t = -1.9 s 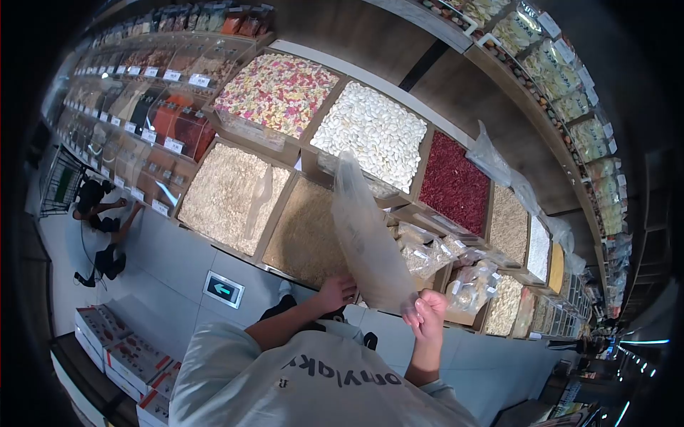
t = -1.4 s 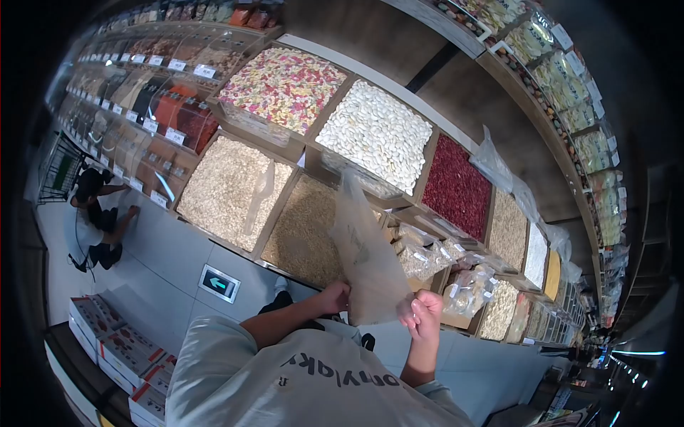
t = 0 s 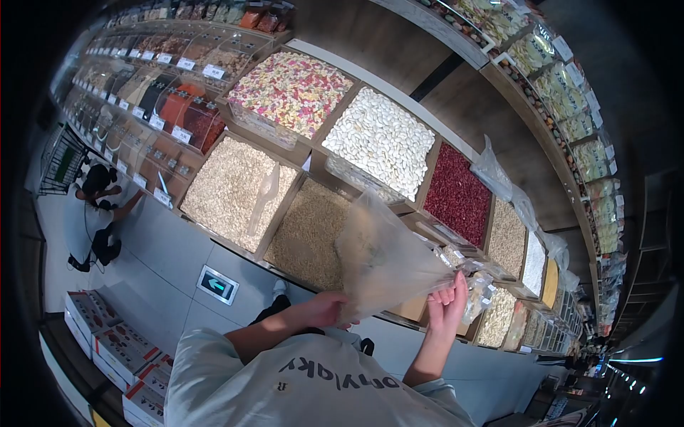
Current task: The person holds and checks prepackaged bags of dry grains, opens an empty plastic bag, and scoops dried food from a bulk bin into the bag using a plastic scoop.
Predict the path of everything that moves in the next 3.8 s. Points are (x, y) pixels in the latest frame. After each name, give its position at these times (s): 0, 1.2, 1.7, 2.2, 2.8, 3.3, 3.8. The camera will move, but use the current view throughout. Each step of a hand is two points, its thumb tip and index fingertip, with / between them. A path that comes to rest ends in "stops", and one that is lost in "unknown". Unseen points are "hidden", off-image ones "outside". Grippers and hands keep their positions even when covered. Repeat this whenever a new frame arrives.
empty clear plastic bag: (385, 259) (361, 257) (364, 256) (368, 259) (370, 261) (379, 264) (377, 266)
left hand: (348, 300)/(361, 304) (299, 241)/(307, 234) (303, 253)/(306, 228) (307, 244)/(312, 232) (298, 233)/(308, 236) (307, 239)/(317, 235) (308, 247)/(314, 242)
right hand: (462, 273)/(458, 285) (439, 278)/(436, 288) (444, 279)/(440, 290) (453, 281)/(448, 290) (457, 280)/(452, 291) (469, 285)/(462, 297) (473, 286)/(465, 296)

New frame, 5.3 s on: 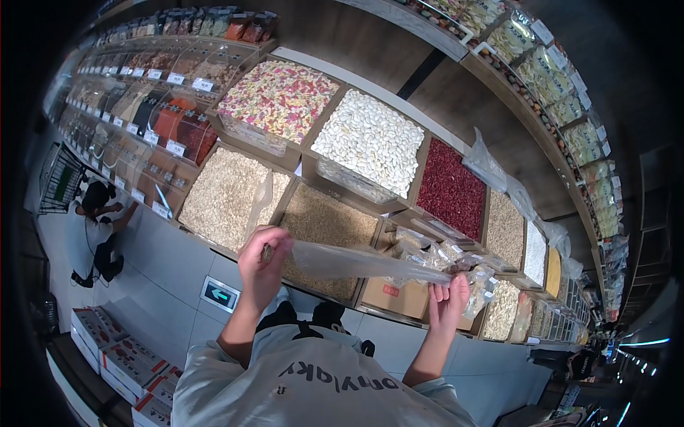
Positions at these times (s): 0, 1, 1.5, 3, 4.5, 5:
empty clear plastic bag: (361, 264) (374, 274) (388, 288) (473, 290) (474, 301) (441, 322)
left hand: (289, 242)/(286, 234) (298, 272)/(301, 270) (286, 263)/(289, 262) (437, 327)/(444, 317) (435, 315)/(437, 310) (418, 290)/(419, 307)
right hand: (460, 277)/(453, 284) (472, 293)/(466, 297) (410, 308)/(440, 269) (491, 346)/(492, 334) (479, 329)/(476, 322) (470, 333)/(468, 330)

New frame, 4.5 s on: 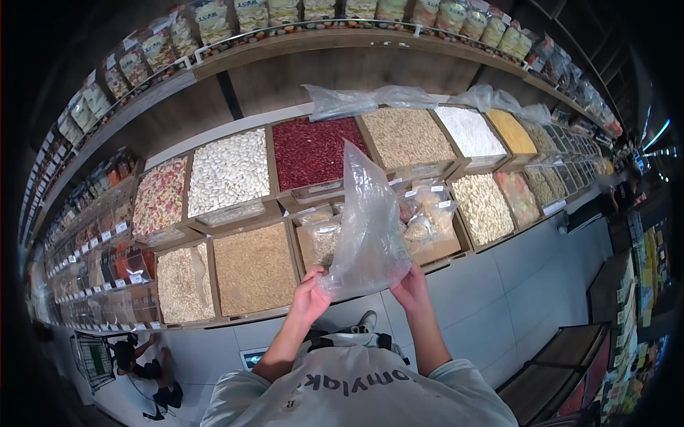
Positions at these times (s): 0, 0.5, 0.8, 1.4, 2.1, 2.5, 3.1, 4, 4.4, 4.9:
empty clear plastic bag: (366, 235) (352, 276) (350, 284) (350, 280) (362, 278) (354, 272) (357, 286) (362, 279) (360, 280) (352, 284)
left hand: (321, 277)/(324, 270) (302, 263)/(312, 277) (287, 264)/(303, 275) (330, 280)/(326, 267) (318, 285)/(317, 282) (297, 267)/(299, 271) (318, 294)/(315, 303) (328, 292)/(325, 283) (329, 288)/(328, 289) (315, 279)/(311, 282)
right hand: (407, 255)/(397, 251) (406, 264)/(400, 263) (397, 267)/(393, 269) (378, 285)/(380, 275) (412, 258)/(407, 257) (402, 267)/(403, 269) (403, 271)/(404, 270) (423, 265)/(417, 263) (412, 269)/(414, 264) (391, 279)/(390, 280)

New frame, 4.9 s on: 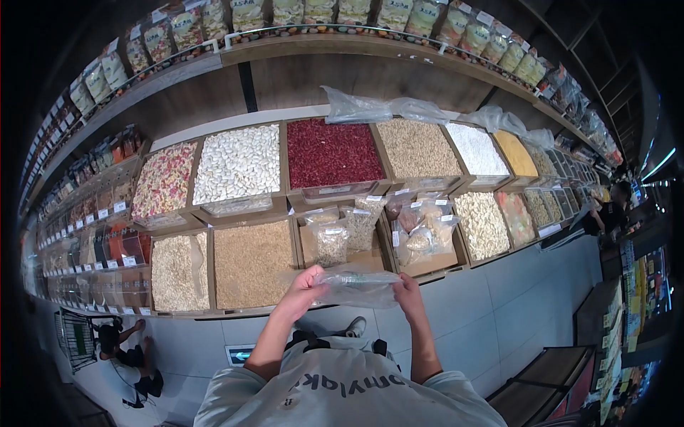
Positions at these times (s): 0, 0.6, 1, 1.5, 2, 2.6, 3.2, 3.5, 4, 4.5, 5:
empty clear plastic bag: (358, 287) (363, 271) (356, 276) (358, 283) (349, 289) (363, 286) (353, 280) (357, 276) stops
left hand: (325, 279)/(321, 282) (321, 281)/(318, 278) (308, 270)/(308, 264) (316, 273)/(315, 275) (301, 262)/(311, 267) (331, 295)/(328, 288) (323, 276)/(320, 275) (319, 280)/(316, 272) (316, 278)/(318, 274) (312, 272)/(316, 266) (319, 273)/(321, 273)
right hand: (394, 285)/(393, 286) (412, 270)/(408, 265) (400, 274)/(400, 273) (404, 275)/(402, 277) (398, 278)/(388, 282) (402, 284)/(404, 273) (395, 279)/(394, 279) (402, 278)/(401, 277) (403, 279)/(406, 270) (401, 279)/(396, 275) (409, 269)/(403, 270)

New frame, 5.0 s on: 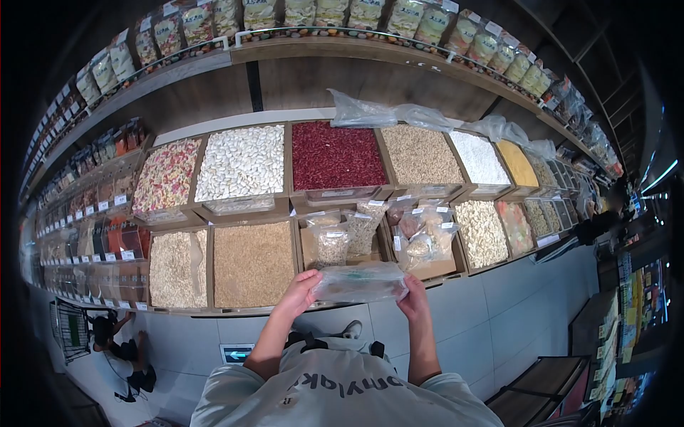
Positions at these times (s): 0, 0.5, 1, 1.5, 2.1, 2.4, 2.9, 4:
empty clear plastic bag: (360, 283) (366, 281) (322, 287) (304, 239) (306, 120) (282, 134) (284, 111) (278, 110)
left hand: (319, 276)/(322, 276) (326, 292)/(317, 289) (280, 269)/(284, 275) (224, 256)/(230, 256) (209, 252)/(212, 255) (187, 235)/(190, 239) (173, 257)/(174, 260) (42, 264)/(48, 259)
right hand: (409, 275)/(403, 276) (420, 274)/(411, 272) (351, 293)/(351, 280) (330, 218)/(325, 220) (315, 117)/(328, 108) (305, 122)/(307, 123) (289, 103)/(294, 96) (77, 310)/(88, 281)

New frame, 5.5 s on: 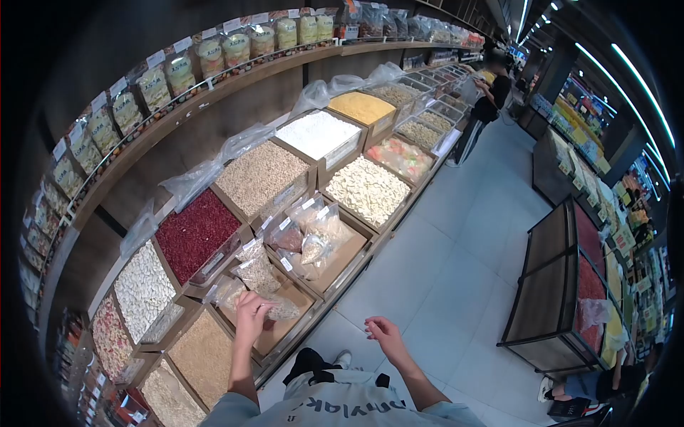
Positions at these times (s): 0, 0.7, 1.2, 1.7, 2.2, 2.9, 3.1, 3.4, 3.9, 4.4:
labeled zip bag of pale grains: (274, 307) (352, 301) (354, 286) (360, 286) (337, 298) (357, 297) (341, 296) (340, 309) (356, 313) (373, 307)
left hand: (269, 305)/(268, 304) (310, 281)/(337, 274) (353, 309)/(349, 286) (350, 315)/(347, 282) (323, 297)/(336, 284) (335, 295)/(345, 282) (315, 286)/(354, 279) (314, 291)/(346, 279) (341, 324)/(343, 275) (396, 342)/(392, 301)
right hand: (372, 323)/(368, 322) (349, 317)/(347, 303) (366, 306)/(374, 285) (368, 315)/(365, 306) (353, 337)/(372, 301) (381, 305)/(377, 295) (332, 350)/(323, 329) (325, 337)/(341, 292) (363, 314)/(366, 284) (389, 298)/(362, 287)

